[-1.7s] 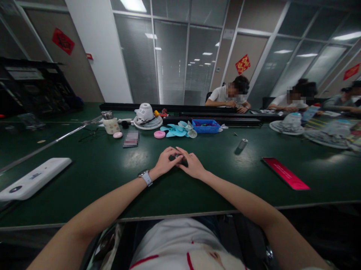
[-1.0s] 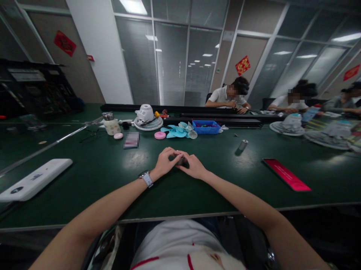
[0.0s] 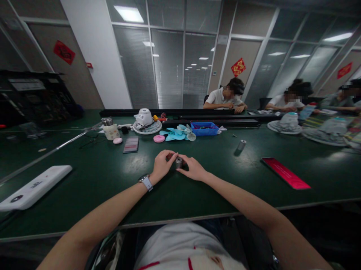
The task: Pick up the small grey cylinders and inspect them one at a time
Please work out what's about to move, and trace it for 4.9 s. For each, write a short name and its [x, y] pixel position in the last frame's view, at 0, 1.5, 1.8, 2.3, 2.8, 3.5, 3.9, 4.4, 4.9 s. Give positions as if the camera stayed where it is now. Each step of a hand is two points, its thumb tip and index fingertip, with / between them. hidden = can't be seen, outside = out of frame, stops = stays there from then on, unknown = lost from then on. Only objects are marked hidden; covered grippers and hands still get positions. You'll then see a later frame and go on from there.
small grey cylinder: [178, 163] [218, 145] [215, 145] stops
right hand: [178, 171]/[176, 156] [215, 147]/[219, 140] [198, 149]/[201, 140] [177, 171]/[172, 165] [187, 163]/[181, 158] [209, 146]/[203, 145] [219, 143]/[212, 142] stops

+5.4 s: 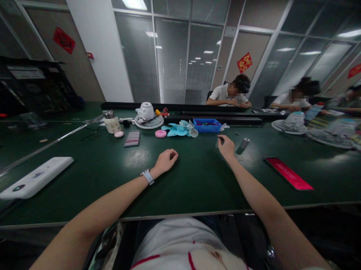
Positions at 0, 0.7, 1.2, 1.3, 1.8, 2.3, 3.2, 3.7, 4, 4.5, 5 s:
small grey cylinder: [218, 143] [218, 143] [218, 143] [218, 143] [218, 143] [218, 143] [183, 158] [183, 158] [183, 158] [194, 150] [214, 142]
left hand: [177, 156]/[177, 156] [177, 156]/[177, 156] [177, 156]/[177, 156] [177, 156]/[177, 156] [178, 157]/[178, 157] [178, 157]/[178, 158] [184, 156]/[184, 153] [178, 149]/[178, 148] [178, 159]/[180, 159] stops
right hand: [220, 140]/[218, 136] [222, 139]/[219, 136] [223, 139]/[220, 136] [223, 139]/[219, 136] [223, 139]/[220, 136] [219, 139]/[219, 136] [180, 163]/[181, 150] [180, 165]/[182, 151] [180, 164]/[181, 151] [191, 155]/[193, 144] [210, 145]/[215, 140]

